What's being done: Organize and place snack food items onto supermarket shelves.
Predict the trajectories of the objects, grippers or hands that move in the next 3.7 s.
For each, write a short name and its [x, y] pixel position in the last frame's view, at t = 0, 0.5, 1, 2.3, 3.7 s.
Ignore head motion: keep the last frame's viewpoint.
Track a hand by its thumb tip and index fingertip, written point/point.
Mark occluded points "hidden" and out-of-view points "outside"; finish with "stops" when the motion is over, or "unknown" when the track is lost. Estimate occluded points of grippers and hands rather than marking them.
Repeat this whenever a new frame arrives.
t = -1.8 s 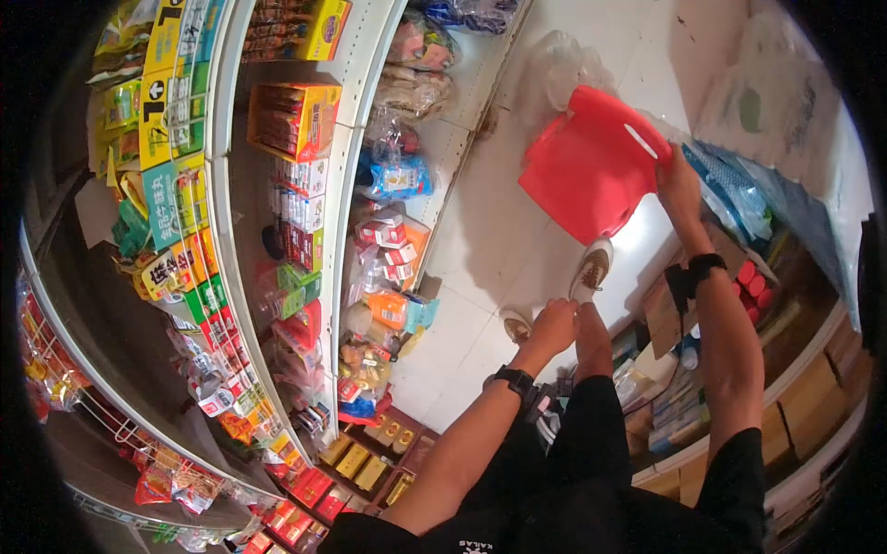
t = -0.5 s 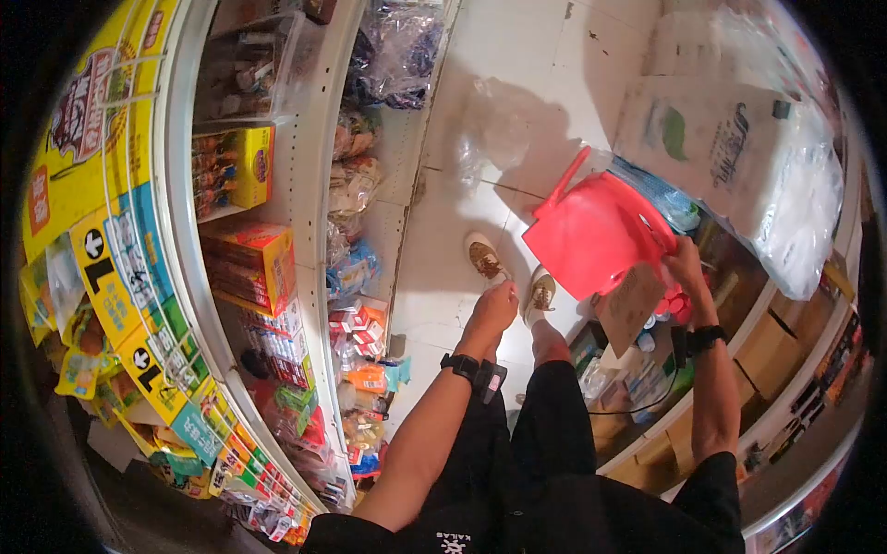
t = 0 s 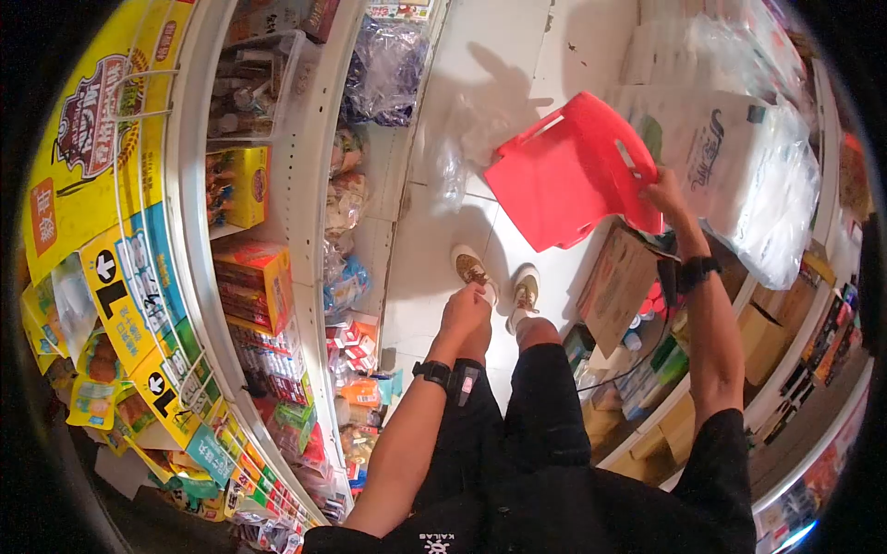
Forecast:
red plastic chair: [575, 173] [565, 92] [550, 21] [549, 59] [549, 59]
clear plastic bag: [464, 145] [464, 145] [464, 145] [449, 124] [581, 320]
left hand: [480, 293]/[481, 287] [484, 260]/[484, 256] [532, 170]/[532, 169] [455, 165]/[437, 167] [602, 382]/[604, 374]
right hand: [639, 185]/[630, 167] [622, 60]/[614, 55] [619, 4]/outside [466, 112]/[473, 98] [608, 328]/[598, 321]

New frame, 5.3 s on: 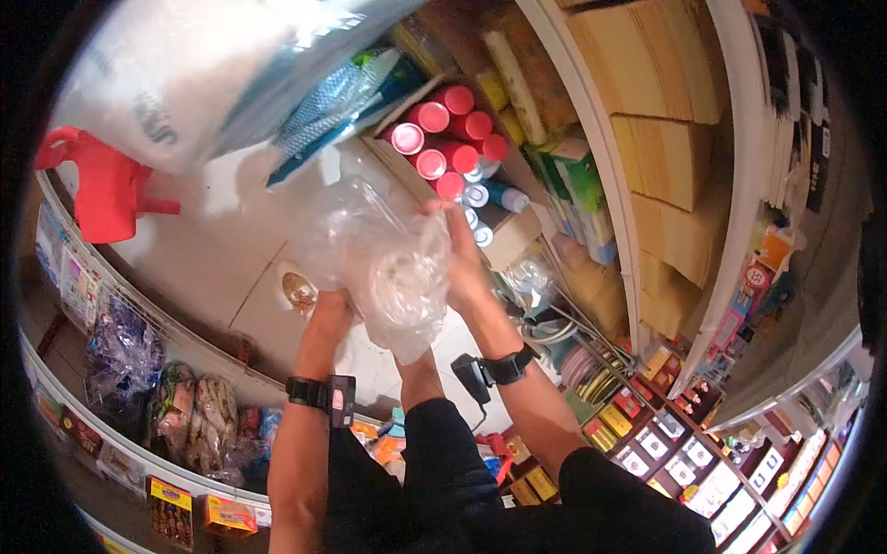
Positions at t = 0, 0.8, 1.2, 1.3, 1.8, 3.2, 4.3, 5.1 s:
clear plastic bag: [381, 263] [517, 250] [515, 289] [516, 297] [509, 217] [471, 164] stops
left hand: [362, 281]/[363, 257] [510, 250]/[495, 227] [513, 273]/[501, 257] [515, 281]/[505, 265] [496, 219]/[494, 221] [440, 231]/[419, 235] [290, 397]/[289, 397] [349, 469]/[357, 469]
right hand: [415, 231]/[417, 205] [519, 250]/[518, 237] [534, 284]/[527, 275] [529, 292]/[522, 284] [540, 219]/[548, 202] [471, 223]/[479, 241] [267, 290]/[267, 290] [359, 301]/[358, 295]

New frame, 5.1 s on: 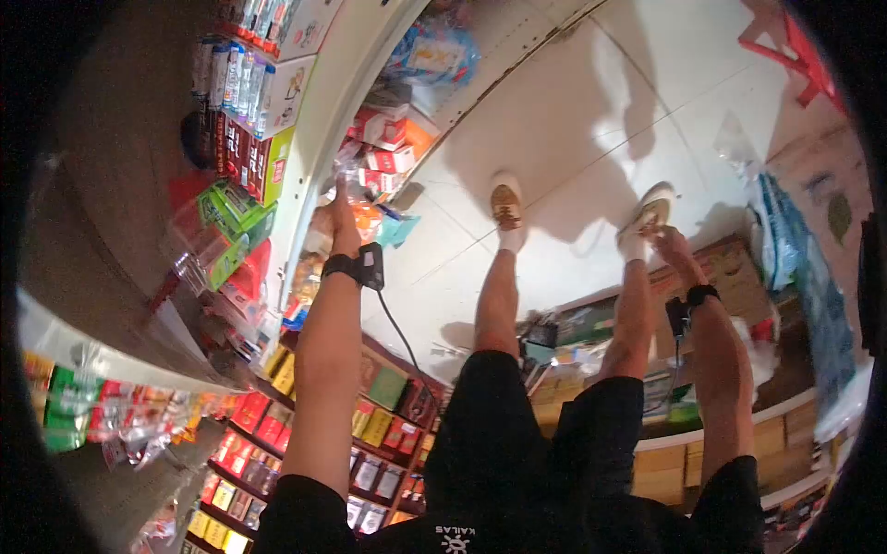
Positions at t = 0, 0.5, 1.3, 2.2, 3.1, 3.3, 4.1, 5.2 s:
grey cleaning cloth: hidden [323, 213] hidden hidden hidden hidden [768, 346] [709, 146]
left hand: [342, 180]/[330, 185] [333, 200]/[329, 199] [769, 230]/[767, 201] unknown
right hand: [646, 231]/[646, 227] [512, 216]/[510, 213] [804, 218]/[794, 194] unknown

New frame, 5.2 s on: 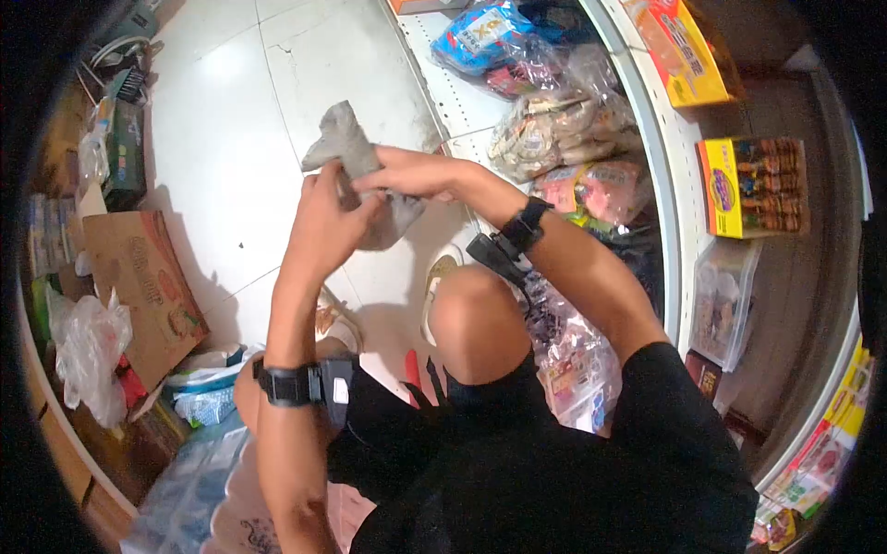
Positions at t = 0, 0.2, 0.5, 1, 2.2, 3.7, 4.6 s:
grey cleaning cloth: [360, 177] [386, 207] [408, 245] [370, 184] [214, 366] [226, 435] [226, 435]
left hand: [363, 184]/[331, 155] [347, 202]/[337, 197] [337, 237]/[339, 234] [343, 229]/[344, 228] [242, 219]/[241, 202] [413, 202]/[418, 201] [499, 235]/[520, 196]
right hand: [351, 192]/[338, 185] [375, 203]/[365, 190] [389, 247]/[378, 239] [376, 194]/[368, 171] [195, 363]/[190, 355] [621, 322]/[620, 306] [558, 272]/[551, 255]

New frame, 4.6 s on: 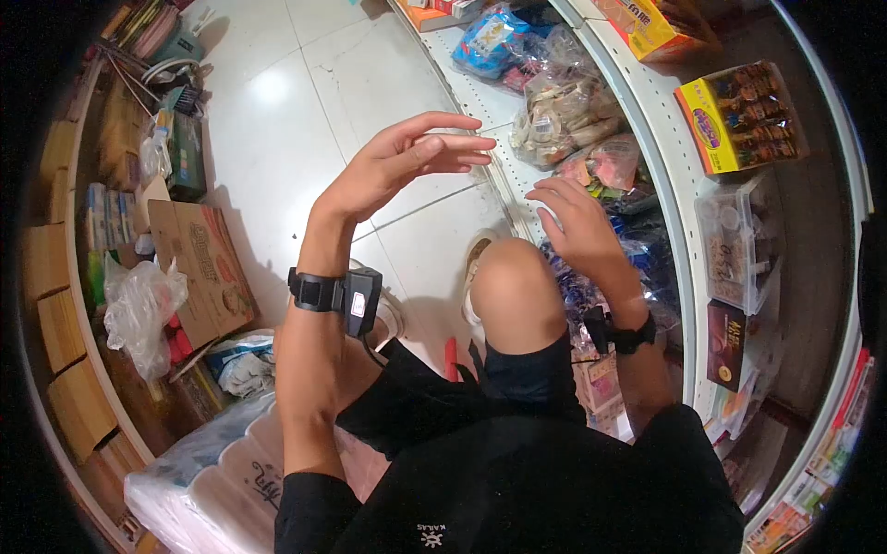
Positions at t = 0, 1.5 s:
left hand: [446, 133]/[478, 121] [407, 153]/[399, 151]
right hand: [546, 208]/[537, 193] [696, 98]/[710, 79]

